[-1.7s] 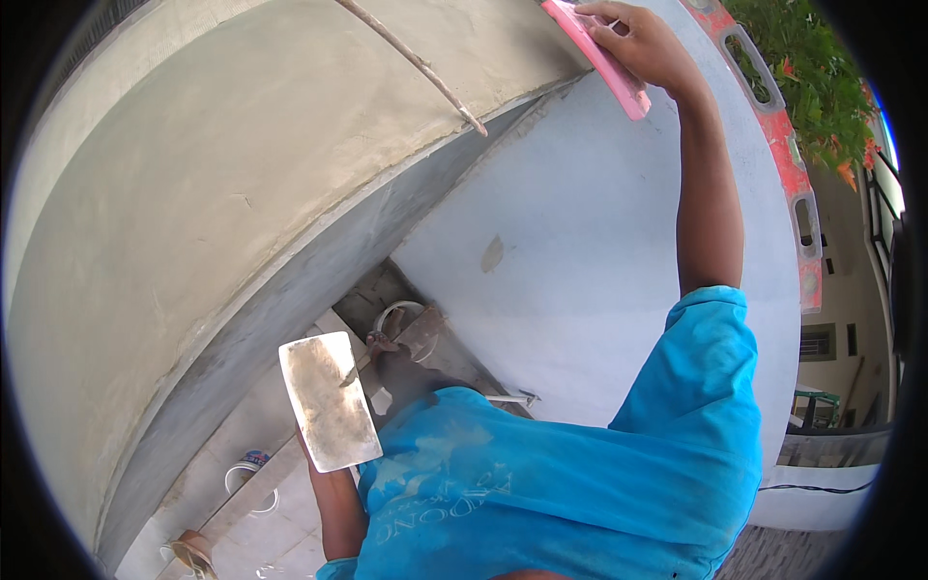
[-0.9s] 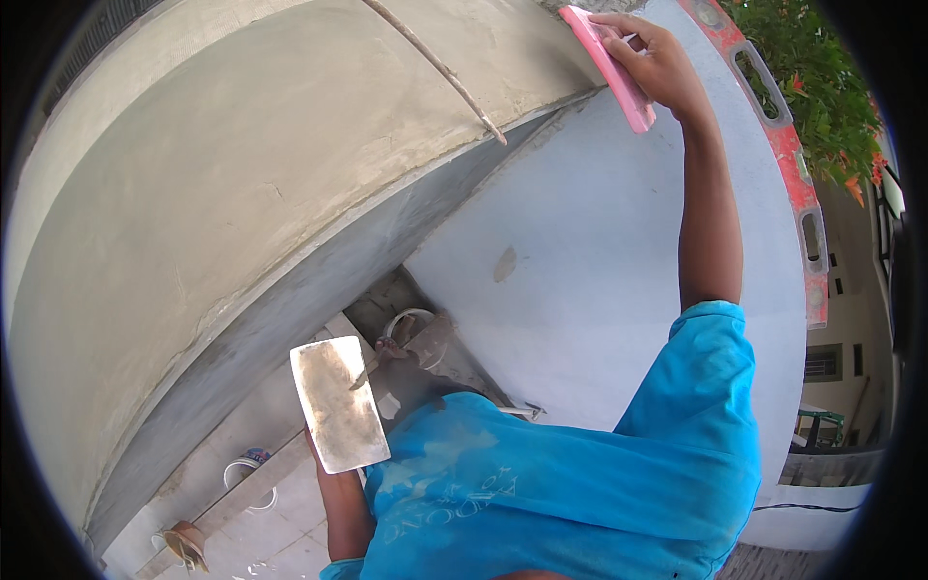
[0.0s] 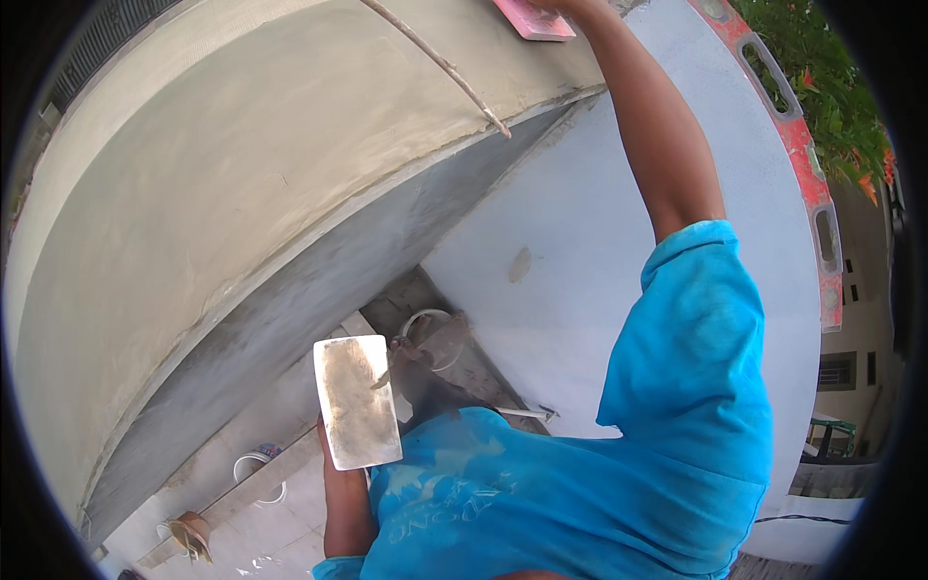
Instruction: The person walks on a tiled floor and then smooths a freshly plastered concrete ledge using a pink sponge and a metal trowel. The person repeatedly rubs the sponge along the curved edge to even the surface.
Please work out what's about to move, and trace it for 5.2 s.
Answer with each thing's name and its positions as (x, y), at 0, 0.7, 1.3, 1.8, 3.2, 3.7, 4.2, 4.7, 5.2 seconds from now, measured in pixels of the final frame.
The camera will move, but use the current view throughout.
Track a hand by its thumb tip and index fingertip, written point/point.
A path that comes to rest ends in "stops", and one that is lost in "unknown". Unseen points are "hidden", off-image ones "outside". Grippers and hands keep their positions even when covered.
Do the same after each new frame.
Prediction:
pink sponge float: (531, 14) (560, 35) (595, 101) (500, 137) (486, 384) (285, 273) (546, 209) (491, 285) (421, 354)
metal trowel: hidden hidden hidden hidden (340, 398) (308, 427) (306, 426) (339, 392) (349, 359)
bent metal rod clamp: (428, 48) (428, 48) (428, 48) (428, 48) (428, 48) (222, 84) (439, 172) (468, 139) (468, 139)
right hand: outside (554, 4)/outside (601, 85)/(585, 69) (503, 96)/(487, 75) (524, 367)/(470, 271) (218, 284)/(283, 108) (541, 180)/(487, 135) (496, 259)/(464, 222) (436, 338)/(385, 305)

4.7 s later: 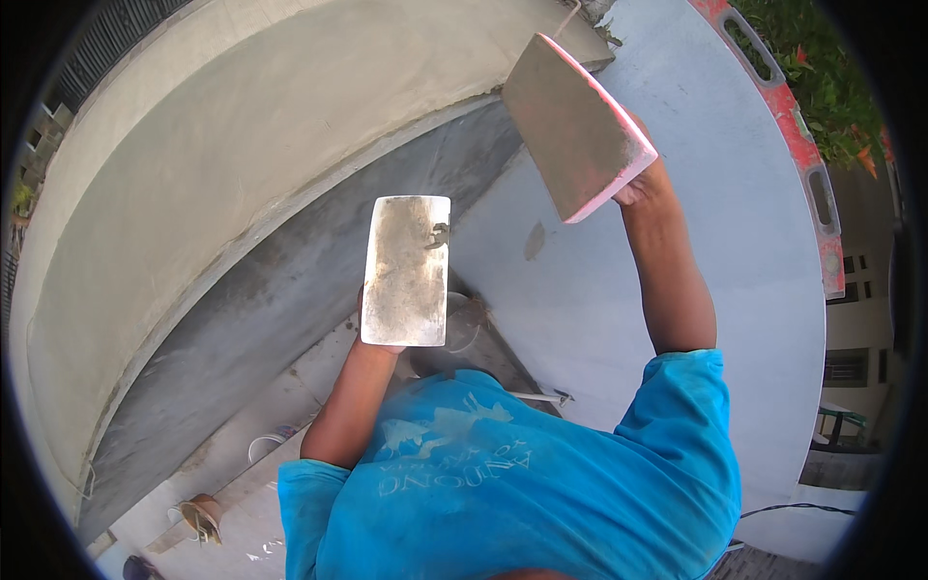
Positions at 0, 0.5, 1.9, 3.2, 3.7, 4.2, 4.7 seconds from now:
pink sponge float: (577, 128) (537, 149) (502, 24) (531, 34) (569, 2) (556, 27) (415, 41)
metal trowel: (406, 271) (424, 231) (374, 326) (384, 329) (382, 339) (380, 326) (388, 321)
left hand: (369, 263)/(409, 237) (398, 221)/(428, 200) (361, 300)/(380, 284) (375, 311)/(390, 296) (376, 318)/(390, 303) (364, 301)/(378, 285) (371, 295)/(384, 278)
right hand: (584, 99)/(555, 85) (554, 126)/(513, 105) outside (516, 7)/(511, 2) outside (551, 4)/outside (403, 13)/(386, 8)

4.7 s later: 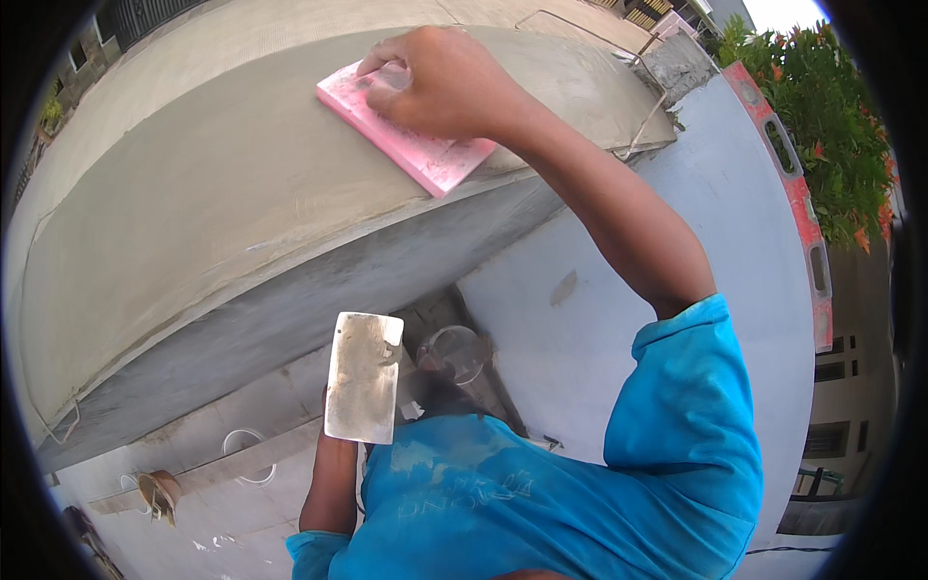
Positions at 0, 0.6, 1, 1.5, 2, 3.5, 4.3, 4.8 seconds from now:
pink sponge float: (406, 128) (531, 68) (461, 193) (349, 127) (372, 74) (398, 21) (469, 39) (508, 40)
metal trowel: (364, 377) (361, 388) (352, 379) (364, 383) (358, 381) (318, 434) (310, 430) (301, 417)
left hand: (351, 352)/(366, 336) (347, 365)/(360, 349) (331, 355)/(343, 336) (345, 363)/(353, 343) (339, 365)/(346, 346) (294, 421)/(292, 400) (277, 407)/(274, 387) (267, 403)/(268, 379)
right hand: (395, 98)/(382, 84) (514, 43)/(513, 40) (456, 142)/(434, 117) (331, 101)/(317, 84) (375, 54)/(355, 50) (367, 2)/(351, 2) (441, 17)/(428, 16) (490, 15)/(478, 8)

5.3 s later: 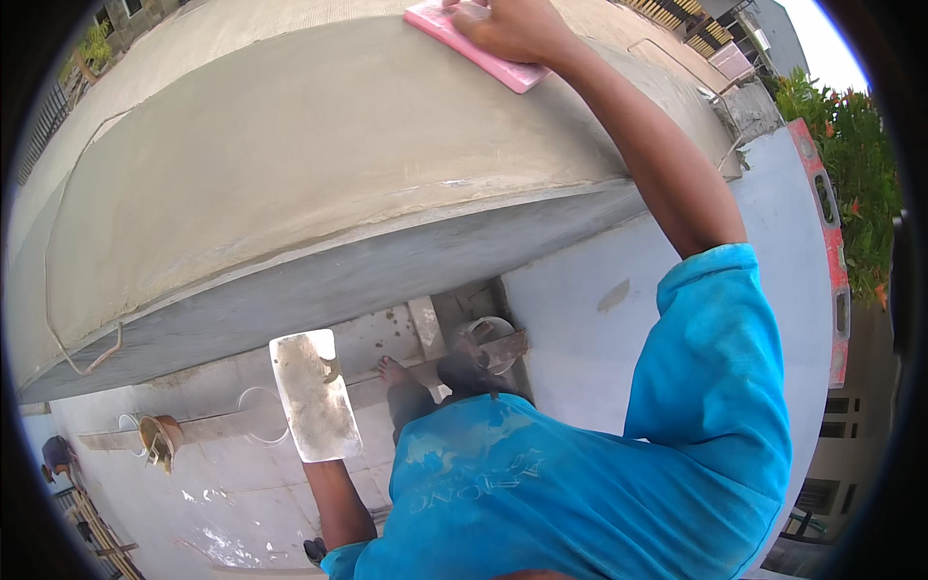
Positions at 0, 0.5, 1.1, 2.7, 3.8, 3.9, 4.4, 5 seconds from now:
pink sponge float: (474, 43) (619, 77) (609, 66) (544, 176) (507, 374) (566, 390) (601, 121) (592, 117)
metal trowel: (315, 394) (307, 396) (303, 386) (317, 352) (393, 365) (375, 360) (361, 372) (353, 377)
left hand: (283, 377)/(289, 355) (277, 379)/(285, 357) (281, 363)/(294, 341) (297, 329)/(317, 309) (348, 366)/(387, 332) (331, 369)/(373, 332) (319, 380)/(353, 340) (319, 387)/(348, 349)
right hand: (473, 23)/(459, 13) (598, 51)/(593, 45) (604, 48)/(602, 42) (521, 168)/(507, 142) (517, 360)/(487, 343) (562, 368)/(532, 353) (621, 118)/(582, 106) (602, 85)/(586, 64)

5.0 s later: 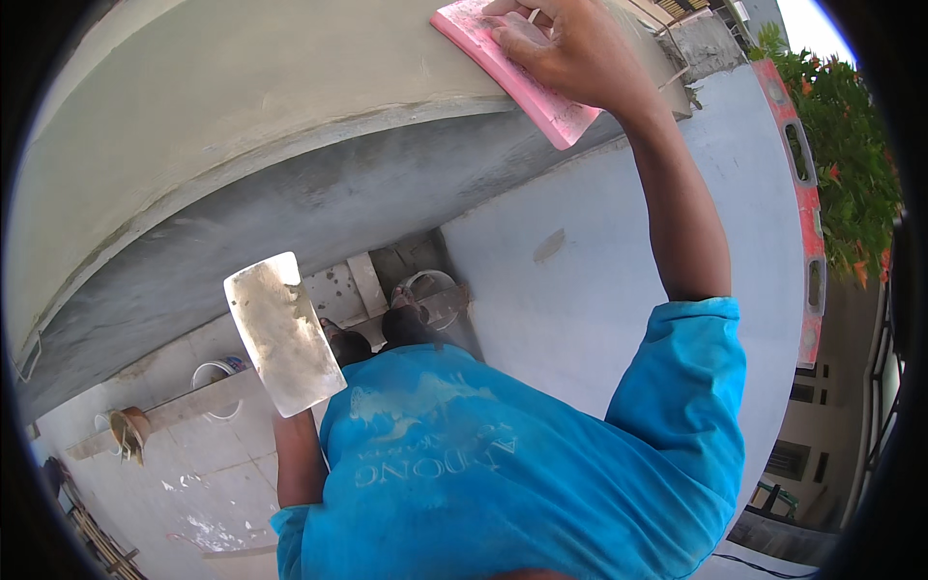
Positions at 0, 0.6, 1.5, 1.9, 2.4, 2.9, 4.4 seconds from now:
pink sponge float: (518, 70) (567, 50) (336, 57) (536, 91) (546, 18) (431, 3) (398, 28)
metal trowel: (284, 332) (283, 331) (288, 331) (264, 370) (257, 331) (252, 353) (238, 375)
left hand: (251, 342)/(280, 304) (249, 339)/(277, 303) (250, 346)/(271, 310) (223, 359)/(237, 321) (221, 336)/(242, 304) (223, 357)/(241, 325) (215, 376)/(215, 353)
right hand: (529, 38)/(517, 19) (556, 20)/(559, 15) (365, 18)/(349, 11) (523, 85)/(503, 73) outside outside (397, 5)/outside

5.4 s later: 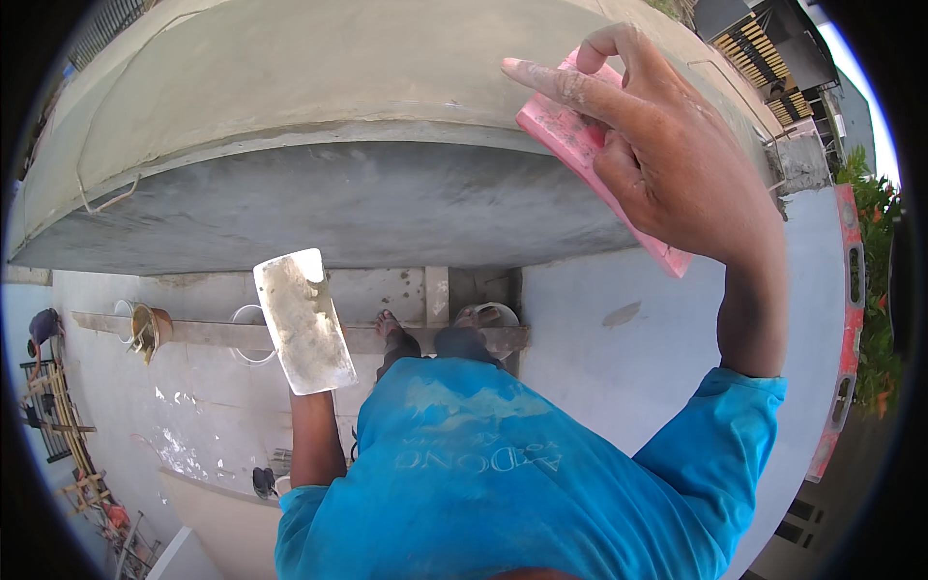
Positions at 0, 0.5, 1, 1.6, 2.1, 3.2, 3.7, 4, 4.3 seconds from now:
pink sponge float: (606, 159) (572, 156) (636, 308) (544, 377) (561, 403) (682, 125) (590, 104) (480, 42) (588, 108)
metal trowel: (304, 320) (306, 327) (305, 317) (325, 336) (321, 327) (294, 337) (290, 335) (291, 329) (290, 343)
left hand: (273, 319)/(290, 297) (278, 323)/(293, 303) (281, 313)/(307, 273) (291, 288)/(369, 239) (283, 280)/(370, 260) (264, 348)/(298, 299) (258, 348)/(291, 291) (251, 318)/(290, 289) (269, 324)/(286, 297)
right hand: (633, 132)/(527, 80) (577, 116)/(478, 92) (632, 262)/(571, 208) (538, 316)/(478, 310) (561, 342)/(507, 322) (670, 111)/(666, 82) (587, 94)/(572, 60) (466, 20)/(461, 3) (568, 83)/(567, 57)

